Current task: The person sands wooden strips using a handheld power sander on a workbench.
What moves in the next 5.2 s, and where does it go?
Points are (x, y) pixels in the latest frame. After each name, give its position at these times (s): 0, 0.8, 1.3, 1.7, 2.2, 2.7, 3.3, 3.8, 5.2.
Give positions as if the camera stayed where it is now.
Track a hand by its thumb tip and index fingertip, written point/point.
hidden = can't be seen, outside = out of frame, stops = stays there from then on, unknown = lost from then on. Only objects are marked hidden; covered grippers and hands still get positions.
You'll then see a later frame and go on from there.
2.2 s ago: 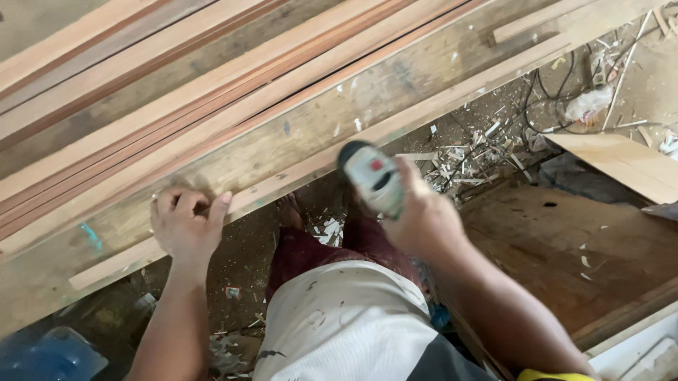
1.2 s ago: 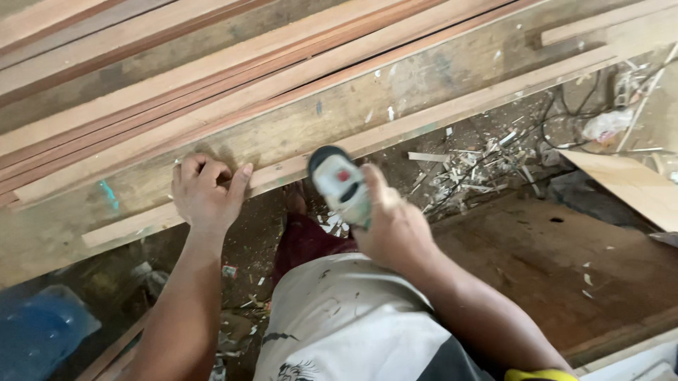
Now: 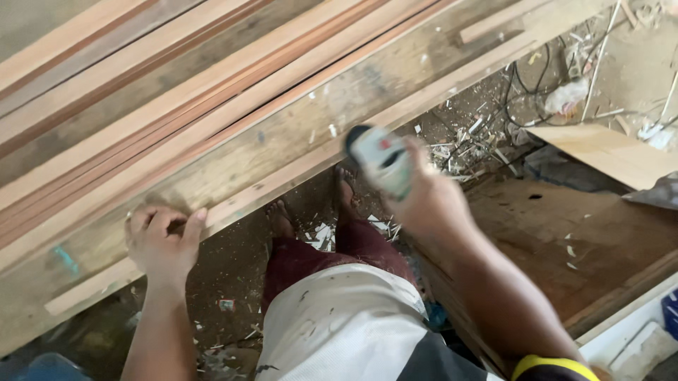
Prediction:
handheld power sander: (388, 171) (385, 209) (375, 215) (332, 195) (478, 120) (377, 164) (404, 152) (457, 134) (358, 180)
long wooden strip: (302, 167) (299, 168) (204, 223) (213, 217) (224, 207) (217, 207) (223, 207) (224, 206) (231, 204)
left hand: (202, 210)/(183, 218) (225, 231)/(201, 210) (132, 267)/(110, 245) (198, 188)/(127, 180) (200, 185)/(132, 176) (191, 185)/(124, 177) (199, 188)/(130, 179) (198, 188)/(128, 182) (206, 188)/(133, 179)
right hand: (387, 200)/(404, 144) (369, 236)/(397, 180) (363, 242)/(395, 187) (345, 225)/(345, 162) (465, 138)/(494, 88) (376, 189)/(394, 137) (405, 176)/(418, 124) (441, 153)/(473, 105) (380, 205)/(374, 152)

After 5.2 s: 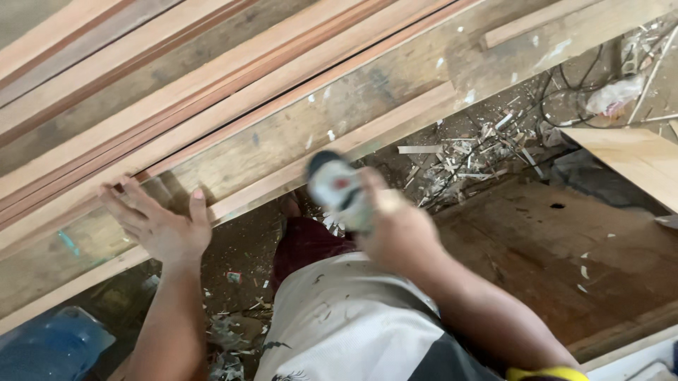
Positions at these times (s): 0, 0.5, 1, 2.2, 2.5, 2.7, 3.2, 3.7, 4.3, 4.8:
handheld power sander: (347, 201) (459, 158) (499, 144) (294, 222) (337, 202) (464, 201) (539, 235) (527, 220) (538, 220) (538, 219)
long wooden strip: (220, 210) (226, 210) (221, 209) (187, 226) (185, 233) (192, 239) (272, 221) (276, 259) (247, 278) (247, 279)
left hand: (195, 192)/(120, 183) (198, 192)/(124, 181) (199, 191)/(125, 180) (163, 209)/(107, 186) (172, 224)/(118, 203) (273, 195)/(247, 173) (384, 180)/(366, 170) (384, 221)/(368, 200) (393, 235)/(368, 227) (394, 236)/(370, 227)
right hand: (367, 230)/(367, 172) (459, 186)/(477, 126) (491, 172)/(517, 113) (310, 248)/(312, 188) (336, 235)/(350, 173) (427, 211)/(482, 164) (516, 239)/(554, 194) (506, 255)/(523, 180) (511, 262)/(509, 184) (516, 256)/(513, 181)

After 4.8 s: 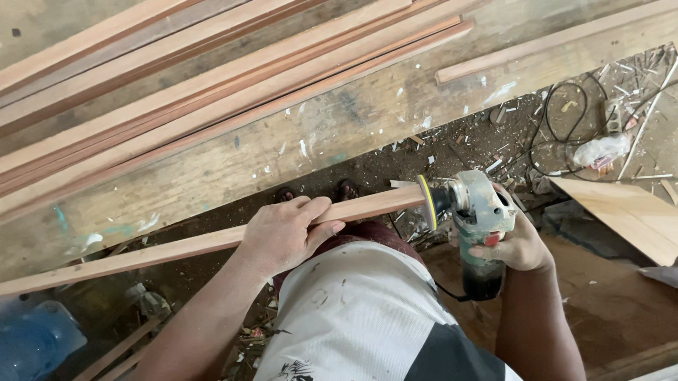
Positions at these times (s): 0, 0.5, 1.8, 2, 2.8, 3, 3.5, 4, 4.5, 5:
handheld power sander: (481, 229) (475, 224) (497, 254) (514, 267) (470, 241) (429, 246) (218, 248) (161, 246) (160, 244) (163, 236)
long wooden strip: (199, 243) (221, 247) (206, 136) (282, 100) (398, 128) (357, 143) (240, 168) (219, 169) (210, 169) (230, 160)
left hand: (339, 224)/(321, 216) (339, 230)/(327, 214) outside outside (233, 196)/(233, 198) (198, 191)/(201, 198) (156, 198)/(157, 196) (143, 197)/(143, 194) (133, 197)/(137, 193) (132, 195)/(139, 189)
right hand: (461, 263)/(460, 193) (466, 249)/(470, 186) (490, 258)/(500, 214) (503, 269)/(506, 238) (450, 252)/(465, 214) (403, 258)/(435, 207) (211, 281)/(228, 220) (166, 274)/(169, 217) (164, 271)/(168, 216) (178, 264)/(176, 207)

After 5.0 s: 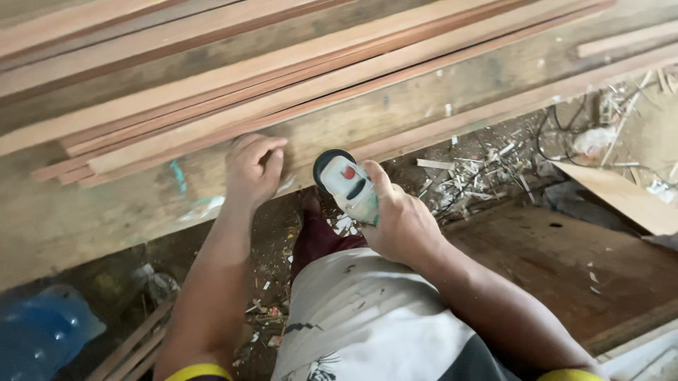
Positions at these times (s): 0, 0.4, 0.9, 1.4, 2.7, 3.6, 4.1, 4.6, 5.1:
handheld power sander: (352, 193) (448, 178) (360, 200) (372, 197) (519, 161) (552, 171) (403, 188) (527, 150) (447, 163)
long wooden strip: (509, 107) (513, 104) (471, 120) (493, 111) (592, 88) (588, 99) (511, 121) (526, 109) (534, 105)
left hand: (283, 151)/(290, 144) (317, 163)/(311, 157) (288, 154)/(287, 151) (278, 158)/(273, 153) (338, 172)/(330, 156) (303, 186)/(290, 170) (315, 135)/(275, 110) (312, 132)/(268, 109) (309, 131)/(267, 109)
right hand: (369, 223)/(370, 162) (431, 203)/(458, 153) (369, 227)/(376, 172) (376, 227)/(386, 170) (497, 175)/(538, 136) (531, 181)/(574, 141) (416, 221)/(421, 162) (513, 175)/(544, 127) (456, 192)/(474, 141)

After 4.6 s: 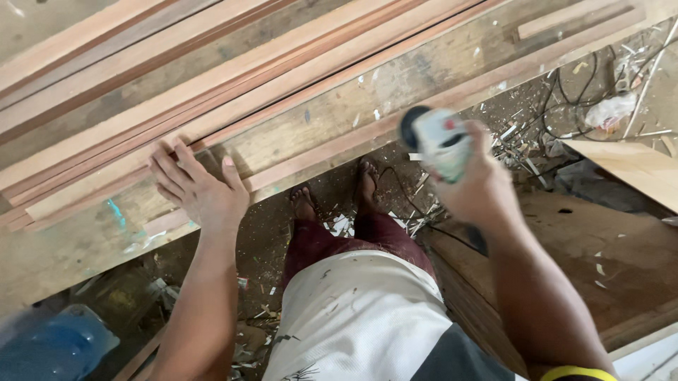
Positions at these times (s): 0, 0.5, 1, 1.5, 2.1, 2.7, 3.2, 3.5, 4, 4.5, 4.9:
handheld power sander: (447, 155) (359, 177) (499, 136) (519, 136) (429, 148) (590, 103) (494, 117) (638, 77) (587, 75) (624, 74) (525, 111)
long wooden strip: (397, 123) (412, 116) (438, 109) (448, 104) (388, 127) (411, 116) (415, 120) (407, 122) (421, 114) (424, 115) (427, 115)
left hand: (230, 158)/(177, 142) (225, 158)/(179, 142) (234, 157)/(182, 140) (329, 167)/(316, 140) (287, 128)/(223, 119) (284, 133)/(232, 120) (283, 132)/(229, 118) (282, 131)/(226, 121) (284, 131)/(226, 123) (288, 131)/(227, 123) (288, 133)/(231, 121)
right hand: (436, 182)/(462, 129) (371, 207)/(386, 152) (496, 167)/(516, 110) (503, 162)/(539, 112) (450, 180)/(442, 121) (571, 119)/(615, 74) (529, 145)/(509, 87) (622, 102)/(653, 53) (606, 115)/(603, 52) (616, 100)/(643, 51) (551, 142)/(548, 89)

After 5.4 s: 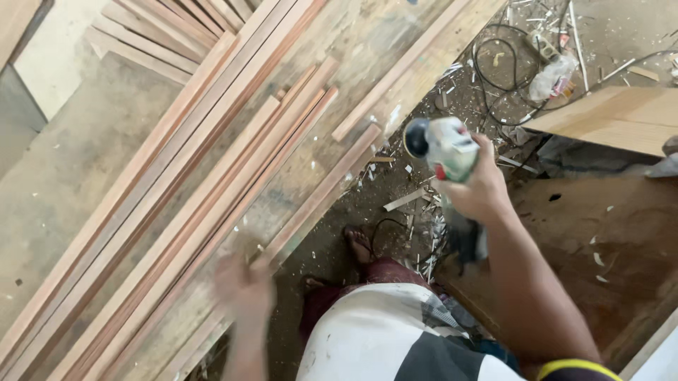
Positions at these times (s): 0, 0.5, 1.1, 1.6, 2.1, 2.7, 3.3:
handheld power sander: (454, 171) (469, 239) (428, 245) (429, 244) (428, 239) (422, 225) (421, 216)
long wooden strip: (260, 265) (256, 293) (203, 372) outside outside (185, 374) (164, 357)
left hand: (245, 261)/(241, 245) (304, 257)/(296, 253) (282, 308)/(270, 318) (282, 310)/(264, 323) (285, 317)/(268, 329) (263, 302)/(251, 299) (186, 343)/(168, 336)
right hand: (441, 188)/(469, 140) (450, 246)/(459, 209) (423, 276)/(409, 206) (426, 283)/(403, 211) (428, 279)/(404, 205) (413, 229)/(410, 187) (420, 217)/(415, 193)

